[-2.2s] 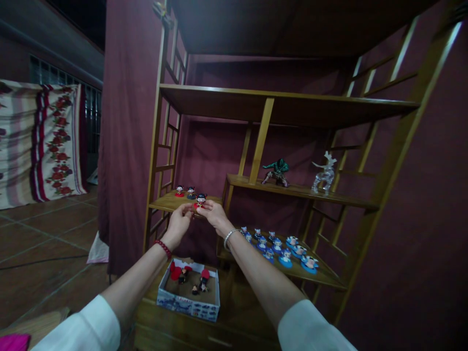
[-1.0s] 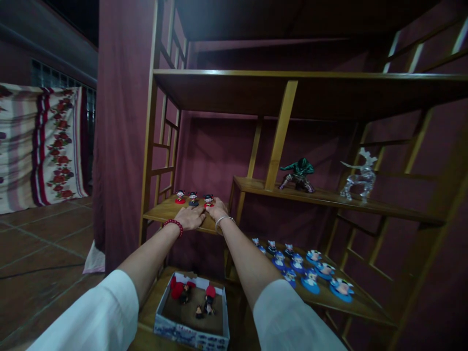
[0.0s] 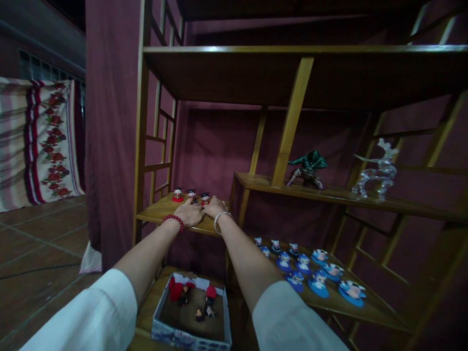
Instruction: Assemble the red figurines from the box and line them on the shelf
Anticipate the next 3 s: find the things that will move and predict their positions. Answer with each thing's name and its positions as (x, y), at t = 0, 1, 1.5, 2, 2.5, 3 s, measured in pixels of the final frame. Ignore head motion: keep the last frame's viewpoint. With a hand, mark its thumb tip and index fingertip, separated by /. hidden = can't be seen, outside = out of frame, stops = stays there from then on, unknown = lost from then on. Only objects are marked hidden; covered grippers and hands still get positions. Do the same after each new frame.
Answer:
left hand: (207, 211)/(204, 213) (205, 211)/(206, 209) (205, 211)/(206, 210) (205, 212)/(207, 209) (198, 209)/(198, 209) (198, 235)/(198, 222)

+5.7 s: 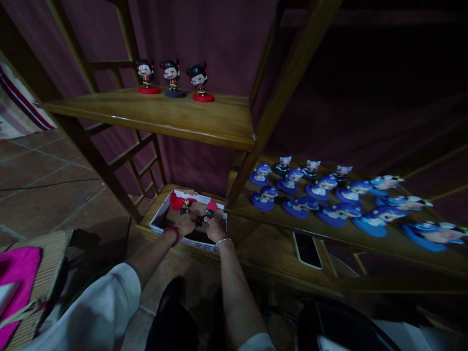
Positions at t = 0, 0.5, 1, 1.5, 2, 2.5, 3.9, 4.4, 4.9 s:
round red figurine base: (211, 207) (211, 207) (211, 207) (210, 206) (207, 207) (202, 212) hidden hidden (195, 207)
left hand: (193, 224)/(198, 224) (196, 215)/(201, 217) (196, 212)/(196, 212) (194, 215)/(193, 212) (195, 215)/(194, 212) (195, 211)/(194, 206) unknown
right hand: (209, 228)/(204, 227) (205, 223)/(202, 228) (204, 222)/(199, 218) (209, 215)/(207, 204) (209, 215)/(208, 203) (204, 216)/(199, 210) unknown

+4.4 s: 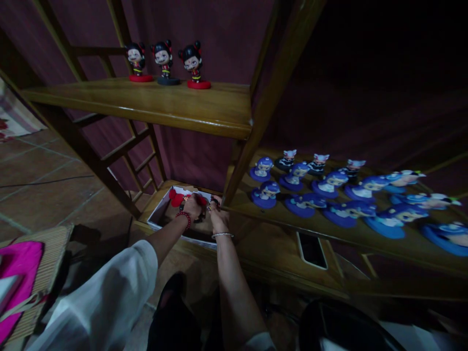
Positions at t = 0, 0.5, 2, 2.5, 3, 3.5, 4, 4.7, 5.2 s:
black-haired doll figurine: hidden (212, 205) outside hidden hidden hidden hidden hidden hidden
round red figurine base: hidden (193, 204) outside hidden hidden hidden hidden hidden hidden
left hand: (204, 209)/(201, 199) (200, 209)/(196, 203) outside unknown

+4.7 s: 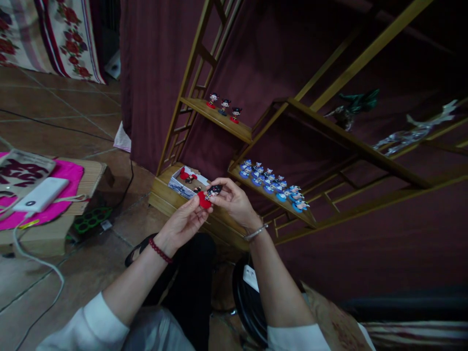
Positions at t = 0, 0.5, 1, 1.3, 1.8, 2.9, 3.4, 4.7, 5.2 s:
black-haired doll figurine: (214, 192) (213, 193) (214, 197) (215, 197) (220, 195) (209, 200) (204, 203) (211, 202) (220, 209)
round red figurine base: (204, 201) (204, 204) (207, 207) (206, 207) (208, 205) (202, 210) (199, 212) (207, 212) (215, 218)
left hand: (200, 198)/(205, 196) (200, 200)/(206, 199) (199, 201)/(210, 203) (199, 200)/(209, 202) (202, 200)/(210, 201) (198, 204)/(204, 202) (191, 204)/(200, 205) (202, 206)/(208, 207) (209, 216)/(211, 212)
right hand: (212, 200)/(213, 186) (210, 202)/(211, 188) (212, 206)/(212, 190) (214, 206)/(213, 188) (218, 205)/(217, 187) (209, 207)/(204, 194) (203, 210)/(195, 198) (212, 211)/(205, 193) (220, 215)/(215, 200)

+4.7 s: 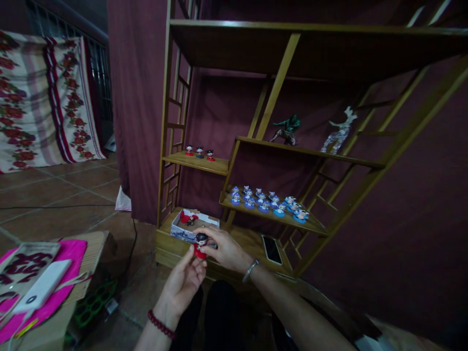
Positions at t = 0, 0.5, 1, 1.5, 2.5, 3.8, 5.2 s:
black-haired doll figurine: (201, 241) (212, 246) (236, 249) (222, 225) (193, 180) (215, 158) (223, 156)
round red figurine base: (200, 253) (209, 257) (235, 261) (219, 236) (193, 189) (214, 164) hidden
left hand: (195, 248)/(201, 248) (204, 257)/(205, 252) (226, 255)/(231, 255) (213, 230)/(221, 233) (188, 188)/(195, 190) (203, 168)/(209, 162) (217, 163)/(218, 164)
right hand: (203, 250)/(191, 235) (212, 253)/(203, 238) (239, 258)/(226, 238) (220, 234)/(215, 220) (190, 192)/(190, 180) (210, 165)/(214, 155) (215, 161)/(222, 157)

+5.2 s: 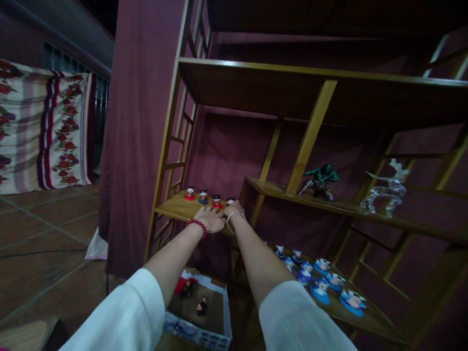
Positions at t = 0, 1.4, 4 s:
right hand: (221, 210)/(230, 204) (229, 210)/(235, 205) (226, 217)/(222, 213)

